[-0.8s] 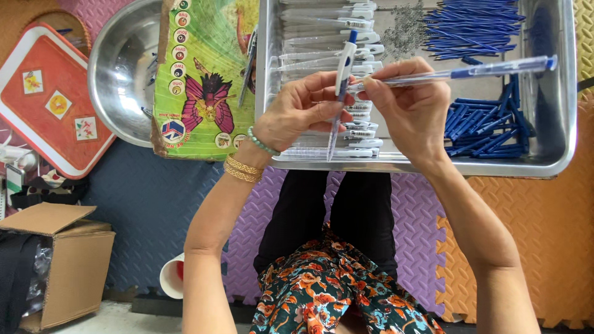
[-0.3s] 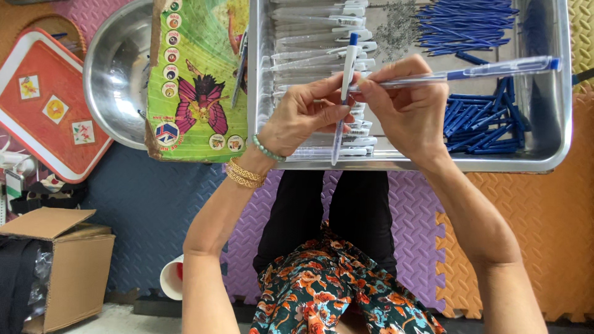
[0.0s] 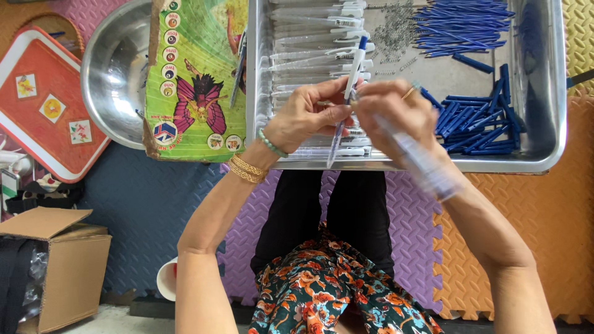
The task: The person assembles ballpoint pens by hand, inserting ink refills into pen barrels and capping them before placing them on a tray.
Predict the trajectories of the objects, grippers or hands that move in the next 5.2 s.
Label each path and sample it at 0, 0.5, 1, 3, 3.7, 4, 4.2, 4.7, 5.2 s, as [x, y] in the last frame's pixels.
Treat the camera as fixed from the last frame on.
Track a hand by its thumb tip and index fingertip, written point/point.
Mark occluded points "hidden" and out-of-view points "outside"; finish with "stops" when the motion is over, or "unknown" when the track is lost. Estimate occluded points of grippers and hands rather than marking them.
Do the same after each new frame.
clear pen with blue end and metal tip: [410, 150] [422, 40] [475, 48] [477, 34] [526, 69] [518, 84] [490, 83] stops
white and translucent ballpoint pen: [346, 102] [356, 120] [322, 130] hidden hidden hidden hidden hidden hidden
white and translucent ballpoint pen: [238, 71] [238, 71] [238, 71] [238, 71] [233, 43] [255, 54] [324, 73] [365, 86] [370, 90]
left hand: [352, 111]/[357, 79] [353, 138]/[373, 88] [332, 136]/[357, 86] [321, 97]/[323, 80] [231, 69]/[230, 56] [261, 53]/[267, 36] [322, 84]/[335, 56] [360, 93]/[381, 69] [366, 97]/[384, 70]
right hand: [362, 100]/[362, 103] [394, 60]/[390, 75] [480, 78]/[470, 99] [495, 51]/[486, 41] [498, 86]/[496, 99] [493, 57]/[470, 84] [401, 72]/[405, 64] [400, 66]/[414, 71] [393, 70]/[409, 76]

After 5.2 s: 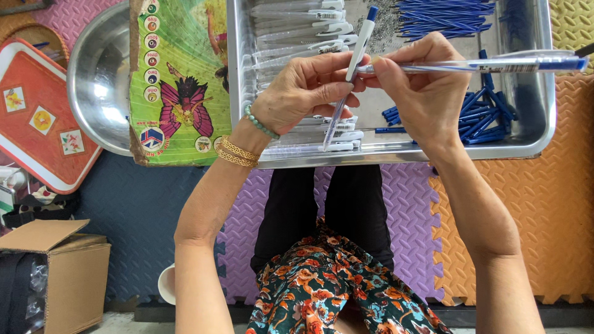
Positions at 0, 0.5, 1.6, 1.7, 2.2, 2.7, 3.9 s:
clear pen with blue end and metal tip: [471, 66] [407, 139] [531, 14] [489, 43] [504, 2] hidden [451, 84]
white and translucent ballpoint pen: [349, 80] [357, 73] [345, 108] [346, 105] [338, 52] [332, 33] hidden
left hand: [349, 88]/[367, 59] [359, 80]/[366, 51] [351, 112]/[372, 71] [353, 108]/[374, 69] [337, 53]/[360, 50] [335, 28]/[336, 33] [238, 120]/[255, 89]
right hand: [374, 58]/[391, 63] [368, 75]/[373, 80] [502, 44]/[493, 65] [482, 62]/[490, 61] outside/[465, 10] outside/[487, 22] [455, 93]/[451, 79]

